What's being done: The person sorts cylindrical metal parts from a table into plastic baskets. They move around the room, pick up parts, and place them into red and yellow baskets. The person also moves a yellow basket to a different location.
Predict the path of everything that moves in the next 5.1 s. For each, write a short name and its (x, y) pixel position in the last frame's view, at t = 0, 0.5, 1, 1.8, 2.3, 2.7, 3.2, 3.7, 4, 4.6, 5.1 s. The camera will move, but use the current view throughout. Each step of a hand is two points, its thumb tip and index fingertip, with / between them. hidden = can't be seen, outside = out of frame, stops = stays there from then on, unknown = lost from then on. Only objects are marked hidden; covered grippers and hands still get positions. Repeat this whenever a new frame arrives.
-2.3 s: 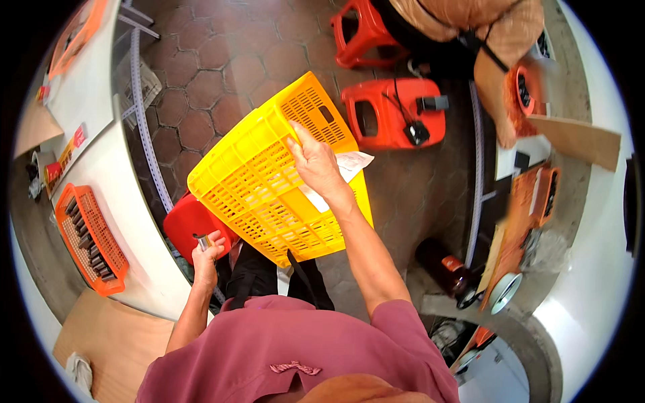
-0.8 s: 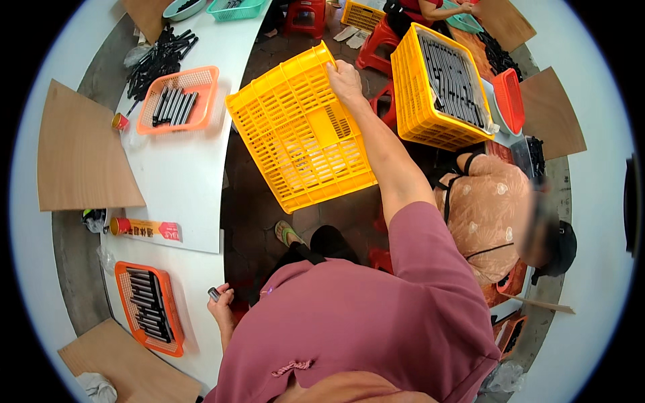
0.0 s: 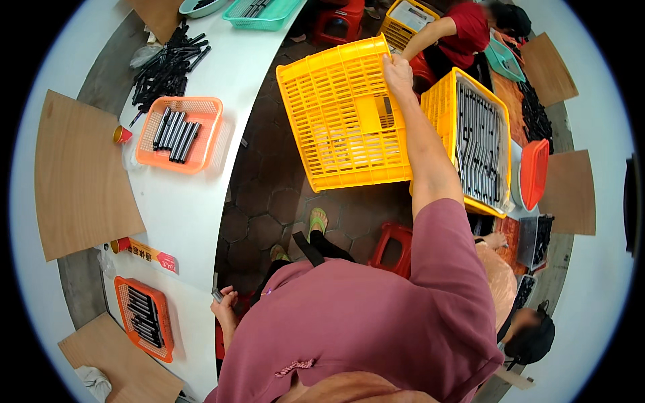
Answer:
yellow plastic crate: (345, 116) (362, 101) (371, 108) (371, 96) (371, 96) hidden hidden hidden hidden hidden hidden
short silver metal tube: (218, 295) (237, 297) (285, 331) (314, 370) (319, 382) (343, 379) (371, 337) (376, 384) (376, 399) (350, 389) (341, 382)
orange basket of metal tubes: (143, 318) (143, 318) (143, 318) (143, 318) (143, 318) (143, 318) (154, 268) (190, 303) (197, 309) (192, 309) (195, 317)
left hand: (230, 293)/(229, 287) (250, 293)/(247, 289) (295, 324)/(293, 323) (318, 362)/(317, 359) (319, 375)/(319, 370) (337, 370)/(335, 367) (363, 333)/(364, 331) (368, 379)/(370, 378) (369, 394)/(370, 393) (344, 384)/(347, 383) (337, 378)/(338, 376)
right hand: (385, 54)/(389, 60) (404, 49)/(407, 52) (393, 75)/(399, 80) (384, 122)/(386, 126) (279, 266)/(286, 258) (196, 296)/(204, 289) (167, 229)/(167, 235) (206, 247)/(205, 253) (214, 253)/(212, 255) (215, 242)/(217, 247) (210, 248)/(212, 252)

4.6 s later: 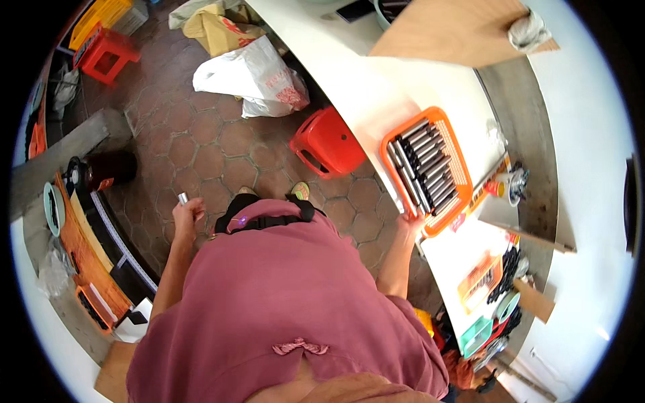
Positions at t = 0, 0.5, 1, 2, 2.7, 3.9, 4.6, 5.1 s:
short silver metal tube: (183, 199) (204, 199) (165, 200) (124, 60) hidden hidden hidden hidden
orange basket of metal tubes: (426, 169) (425, 170) (442, 159) (442, 159) (442, 159) (442, 159) (442, 159) hidden
left hand: (197, 199)/(196, 201) (216, 203)/(215, 202) (174, 200)/(174, 203) (130, 61)/(129, 66) (98, 66)/(101, 69) (136, 35)/(140, 37) (140, 32)/(144, 35) (142, 39)/(148, 42)
right hand: (419, 209)/(413, 204) (421, 205)/(416, 198) (388, 199)/(399, 201) (116, 63)/(124, 60) unknown

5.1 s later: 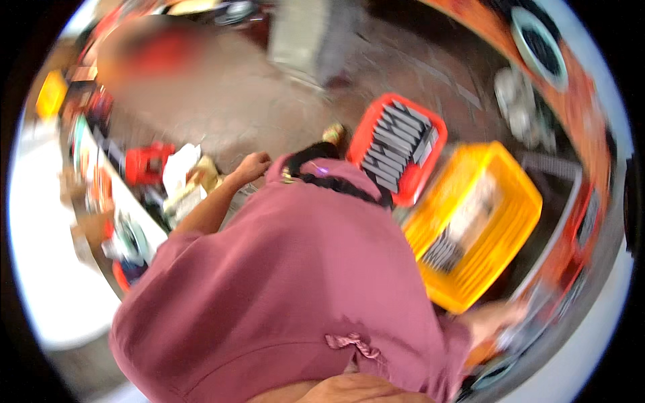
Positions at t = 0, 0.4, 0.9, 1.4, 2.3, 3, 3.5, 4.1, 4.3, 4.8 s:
silver tube with black ends: hidden (459, 199) (459, 199) (459, 199) (450, 193) (463, 140) (464, 145) (462, 138) (468, 139) (469, 135)
left hand: (271, 164)/(267, 164) (269, 123)/(265, 123) (329, 84)/(326, 85) (432, 99)/(428, 98) (434, 150)/(433, 151) (504, 124)/(508, 114) (504, 125)/(507, 118) (496, 115)/(501, 111) (499, 115)/(503, 112) (501, 122)/(505, 120)
right hand: (534, 240)/(531, 235) (488, 238)/(485, 236) (443, 240)/(451, 251) (431, 264)/(424, 270) (444, 207)/(446, 203) (445, 149)/(450, 154) (446, 149)/(452, 153) (445, 141)/(443, 144) (451, 145)/(450, 144) (446, 142)/(450, 145)

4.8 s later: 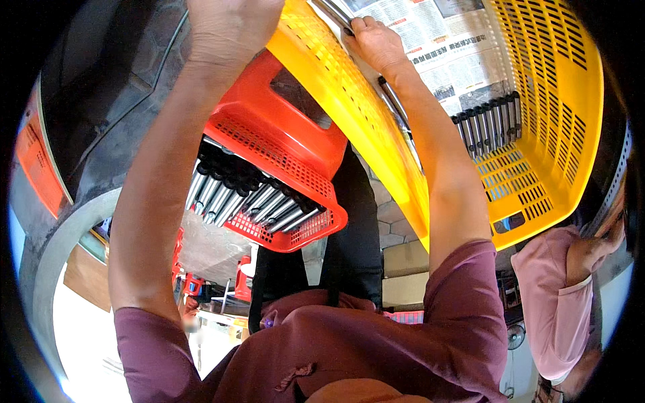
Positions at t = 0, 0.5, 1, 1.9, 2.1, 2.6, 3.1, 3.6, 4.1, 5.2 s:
silver tube with black ends: (335, 14) (333, 20) (341, 34) stops
silver tube with black ends: hidden hidden (392, 98) (352, 24) (352, 26) stops
silver tube with black ends: (394, 103) (394, 103) (394, 103) (394, 103) (394, 103) (394, 103) (394, 103) (412, 68) (369, 23) (361, 24)
right hand: (347, 34)/(357, 27) (343, 37)/(356, 28) (397, 102)/(403, 87) (369, 36)/(378, 28) (366, 45)/(377, 37) (368, 41)/(378, 33) (418, 56)/(428, 50) (411, 76)/(421, 74) (378, 22)/(392, 10) (385, 29)/(396, 20)

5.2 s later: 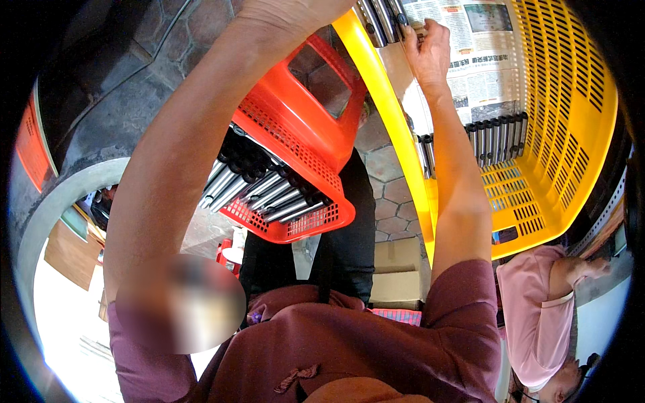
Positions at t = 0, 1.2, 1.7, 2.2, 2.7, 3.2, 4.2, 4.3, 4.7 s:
right hand: (411, 27)/(423, 21) (389, 39)/(392, 45) (385, 43)/(398, 47) (388, 45)/(401, 46) (388, 26)/(403, 3) (390, 25)/(400, 4) (397, 27)/(404, 19) stops

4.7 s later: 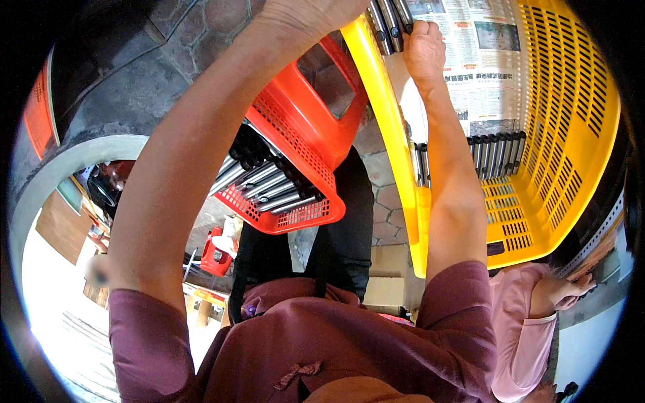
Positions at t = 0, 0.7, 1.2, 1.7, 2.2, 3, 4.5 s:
bunch of silver and black tubes: hidden hidden (233, 170) (233, 170) (268, 144) (340, 236) (421, 23)
silver tube with black threaded end: hidden hidden (214, 162) (214, 162) (246, 139) (291, 209) (286, 118)
left hand: outside outside (214, 26)/outside (230, 164)/(228, 148) (267, 143)/(263, 131) (327, 209)/(344, 166) (316, 191)/(312, 156)
right hand: (405, 34)/(417, 28) (425, 36)/(431, 29) (425, 159)/(427, 151) (283, 151)/(299, 151) (288, 134)/(296, 137) (334, 204)/(356, 175) (428, 34)/(435, 28)

